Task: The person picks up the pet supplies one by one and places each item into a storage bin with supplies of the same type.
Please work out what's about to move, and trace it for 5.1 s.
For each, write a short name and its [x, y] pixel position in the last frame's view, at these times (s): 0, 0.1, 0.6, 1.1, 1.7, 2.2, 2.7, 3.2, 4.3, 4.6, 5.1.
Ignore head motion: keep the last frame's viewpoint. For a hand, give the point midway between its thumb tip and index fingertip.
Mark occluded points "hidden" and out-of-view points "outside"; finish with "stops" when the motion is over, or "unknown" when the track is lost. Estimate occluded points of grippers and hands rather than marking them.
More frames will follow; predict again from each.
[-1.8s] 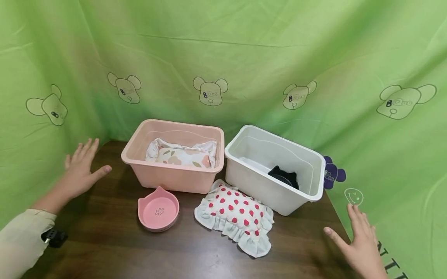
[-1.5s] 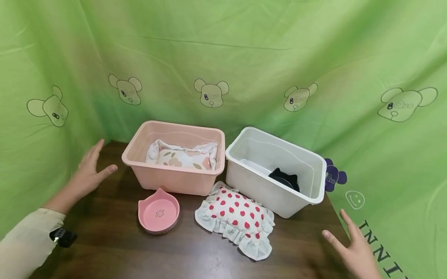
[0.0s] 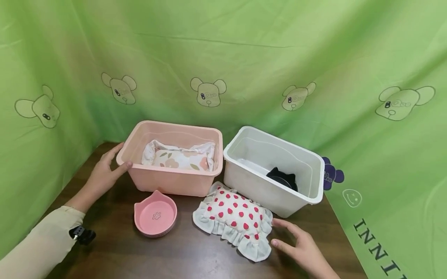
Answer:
white ruffled pillow with red strawberry print: [234, 218] [234, 218] [234, 218] [232, 217] [234, 217] [237, 215] [241, 214] [244, 207] [218, 160] [211, 150] [198, 144]
right hand: [284, 231] [280, 230] [270, 230] [264, 229] [271, 224] [277, 224] [286, 223] [294, 214] [266, 163] [259, 149] [241, 137]

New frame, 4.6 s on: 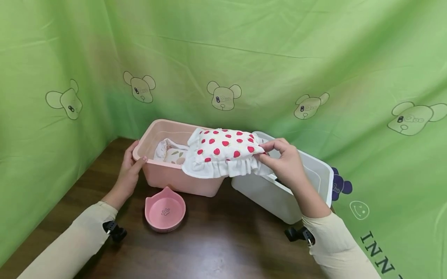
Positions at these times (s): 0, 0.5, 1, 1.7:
white ruffled pillow with red strawberry print: [224, 151] [211, 145] [201, 139] [191, 138]
right hand: [270, 153] [254, 141] [240, 129] [222, 123]

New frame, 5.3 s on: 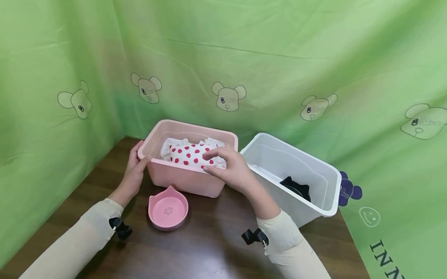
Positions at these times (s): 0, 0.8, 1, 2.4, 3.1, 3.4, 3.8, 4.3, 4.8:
pink cat-ear pet bowl: [168, 209] [168, 209] [168, 209] [168, 210] [169, 213] [171, 218] [173, 219] [185, 215] [196, 213]
right hand: [216, 161] [203, 194] [202, 198] [194, 202] [195, 201] [195, 202] [196, 199] [206, 192] [216, 189]

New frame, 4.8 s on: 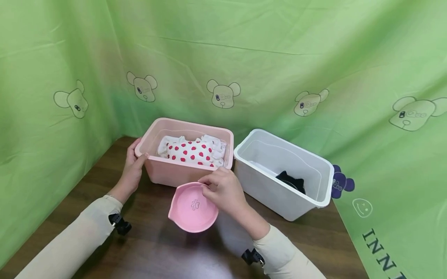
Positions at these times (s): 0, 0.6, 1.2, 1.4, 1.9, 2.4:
pink cat-ear pet bowl: [193, 207] [215, 190] [237, 166] [244, 158] [259, 145] [265, 136]
right hand: [213, 184] [234, 168] [257, 145] [265, 137] [280, 126] [286, 119]

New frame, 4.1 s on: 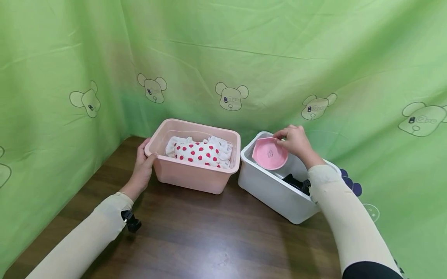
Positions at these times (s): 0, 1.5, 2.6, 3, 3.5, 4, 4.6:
pink cat-ear pet bowl: [270, 153] [269, 165] [269, 167] stops
right hand: [286, 140] [281, 154] [279, 157] [280, 157] [280, 157] [281, 157] [283, 151]

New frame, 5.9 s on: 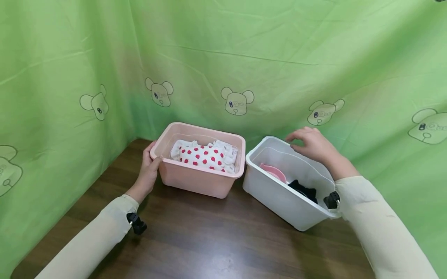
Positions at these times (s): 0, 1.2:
right hand: [301, 143] [330, 161]

